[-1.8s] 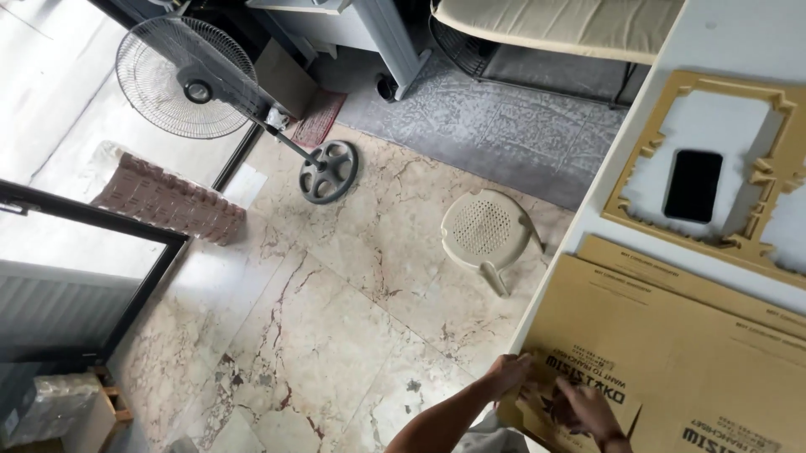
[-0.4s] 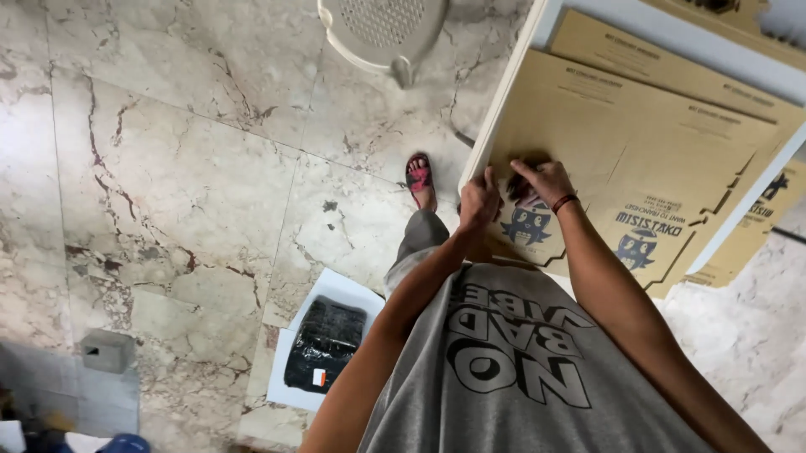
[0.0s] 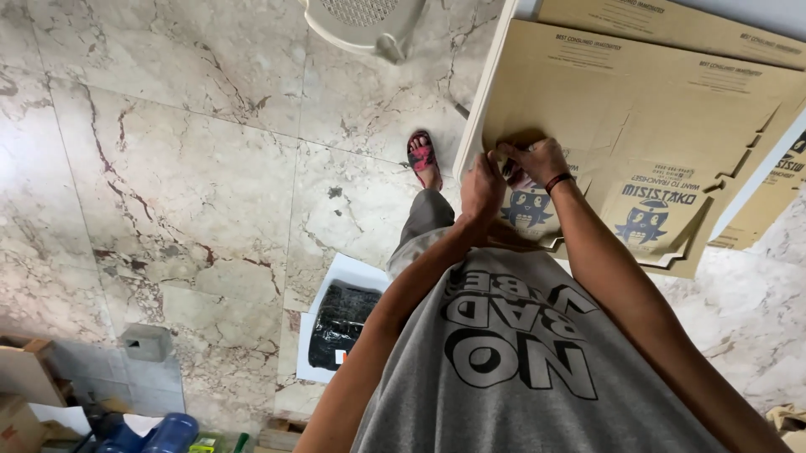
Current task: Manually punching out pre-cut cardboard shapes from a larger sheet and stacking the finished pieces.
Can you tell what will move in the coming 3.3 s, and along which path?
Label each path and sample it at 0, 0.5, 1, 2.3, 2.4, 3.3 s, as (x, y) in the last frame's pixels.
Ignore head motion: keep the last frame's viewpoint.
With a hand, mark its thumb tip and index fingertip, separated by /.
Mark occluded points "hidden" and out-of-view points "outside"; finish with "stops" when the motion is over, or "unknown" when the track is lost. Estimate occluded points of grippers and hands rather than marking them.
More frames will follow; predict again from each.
large pre-cut printed cardboard sheet: (623, 145) (615, 150) (631, 147) (620, 143) (612, 137) (595, 137)
left hand: (492, 152)/(491, 170) (485, 147)/(492, 165) (560, 166)/(558, 184) (577, 151)/(581, 95) (574, 150)/(580, 92) (560, 153)/(569, 94)
right hand: (483, 143)/(522, 173) (488, 148)/(510, 177) (499, 149)/(508, 137) (604, 183)/(599, 220) (619, 183)/(586, 200) (617, 181)/(596, 197)

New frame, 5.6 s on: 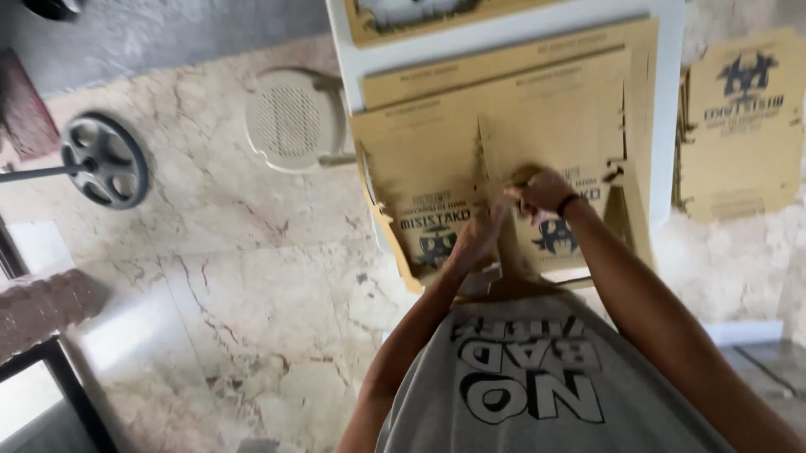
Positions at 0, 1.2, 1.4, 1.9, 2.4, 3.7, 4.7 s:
black smartphone: hidden (494, 156) (524, 265) (567, 307) (480, 247) (259, 118) outside
left hand: (510, 214)/(486, 210) (505, 200)/(487, 150) (548, 318)/(504, 240) (535, 360)/(513, 288) (393, 311)/(390, 264) (186, 51)/(231, 44) (218, 221)/(213, 216)
right hand: (514, 199)/(525, 216) (542, 194)/(516, 161) (551, 263)/(511, 245) (603, 308)/(548, 294) (504, 238)/(455, 245) (243, 150)/(269, 113) outside

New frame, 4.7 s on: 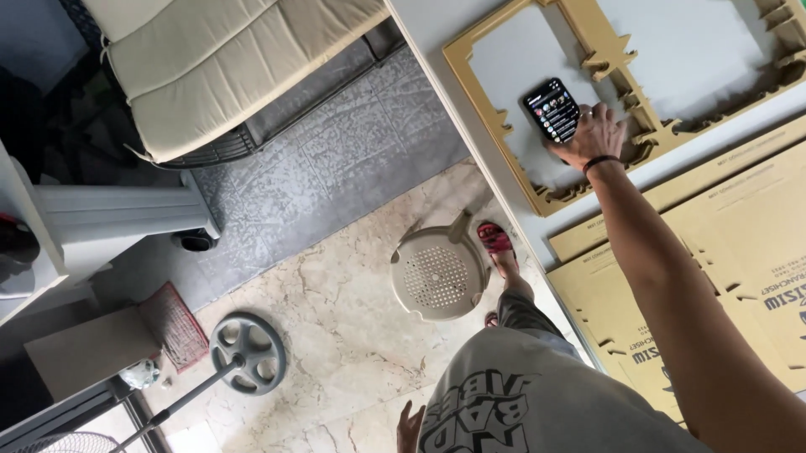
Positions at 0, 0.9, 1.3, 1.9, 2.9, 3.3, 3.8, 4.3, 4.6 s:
black smartphone: (554, 113) (565, 133) stops
large pre-cut printed cardboard sheet: (730, 289) (730, 289) (739, 289) (775, 318) outside (785, 308) (710, 274) (721, 278) (763, 327)
left hand: (426, 402)/(409, 395) (475, 411)/(464, 390) (645, 316)/(650, 301) (754, 242)/(720, 210) (747, 392)/(731, 375) outside/(786, 377) (774, 356)/(753, 346) (775, 416)/(761, 388) (775, 431)/(777, 441)
right hand: (547, 147)/(582, 109) (739, 339)/(778, 330) outside/(781, 359) outside/(771, 366) outside outside outside outside outside

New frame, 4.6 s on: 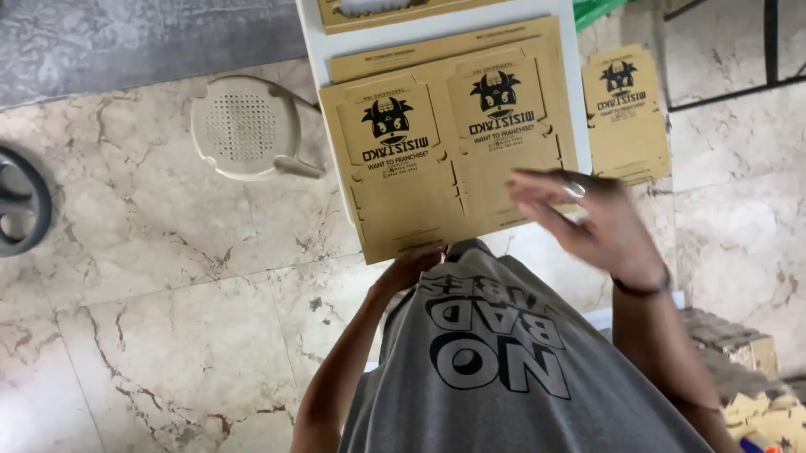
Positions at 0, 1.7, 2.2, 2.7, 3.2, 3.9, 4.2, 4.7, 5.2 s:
large pre-cut printed cardboard sheet: (447, 151) (461, 150) (468, 161) (466, 142) (471, 132) (495, 123) (480, 132) (471, 143) (472, 143)
left hand: (442, 256)/(441, 266) (535, 202)/(527, 162) (590, 201)/(558, 160) (531, 185)/(535, 161) (543, 205)/(531, 152) (535, 195)/(533, 147) (494, 196)/(523, 170) (478, 206)/(516, 190) (477, 212)/(515, 190)
right hand: (523, 207)/(515, 175) (537, 220)/(544, 217) unknown

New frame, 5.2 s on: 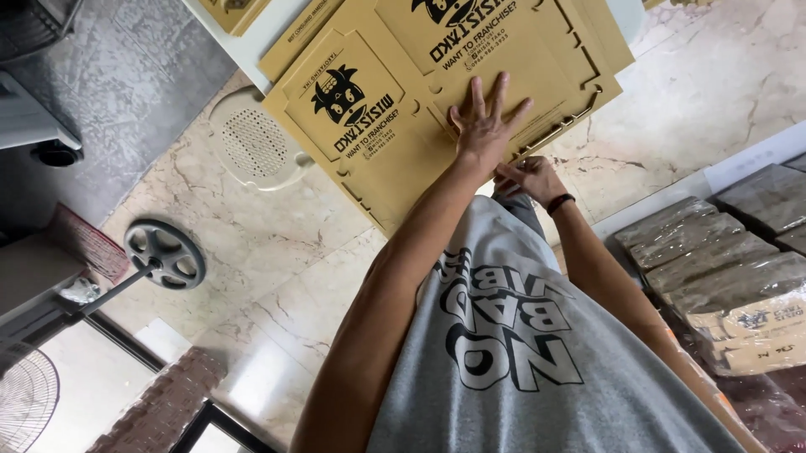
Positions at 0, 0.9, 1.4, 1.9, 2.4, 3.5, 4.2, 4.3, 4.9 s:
large pre-cut printed cardboard sheet: (435, 82) (439, 77) (444, 80) (439, 72) (431, 74) (436, 73) (428, 58) stops
printed cardboard box blank: hidden hidden hidden hidden (502, 29) outside outside outside outside
left hand: (491, 143)/(531, 95) (478, 125)/(530, 94) (477, 128)/(531, 95) (504, 125)/(519, 94) (585, 128)/(573, 134) (587, 111)/(588, 84) outside outside outside
right hand: (498, 165)/(498, 175) (485, 165)/(500, 169) (484, 163)/(482, 165) (562, 121)/(553, 135) (650, 80)/(619, 92) outside outside outside outside

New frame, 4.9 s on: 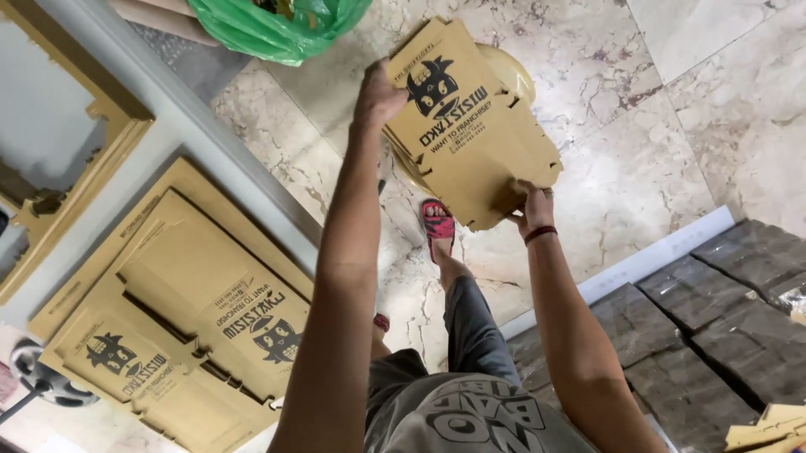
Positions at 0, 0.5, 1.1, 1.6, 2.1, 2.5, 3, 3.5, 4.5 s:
large pre-cut printed cardboard sheet: (189, 333) (189, 333) (198, 350) (222, 355) (226, 350) (232, 342) (250, 318) (218, 357) (205, 352)
printed cardboard box blank: (469, 126) (480, 160) (480, 160) (480, 160) (480, 160) hidden hidden hidden hidden
left hand: (400, 99)/(391, 67) (403, 271)/(384, 234) (202, 427)/(179, 405) (257, 395)/(201, 370) (260, 392)/(199, 367) (268, 402)/(223, 371) (266, 403)/(221, 372) (247, 414)/(211, 377) (250, 405)/(221, 372)
right hand: (519, 184)/(521, 184) (498, 247)/(517, 241) (254, 420)/(266, 407) (245, 429)/(260, 422) (257, 411)/(274, 420) (271, 408)/(287, 400) (309, 365)/(329, 361) (254, 429)/(261, 432) (231, 441)/(242, 451)

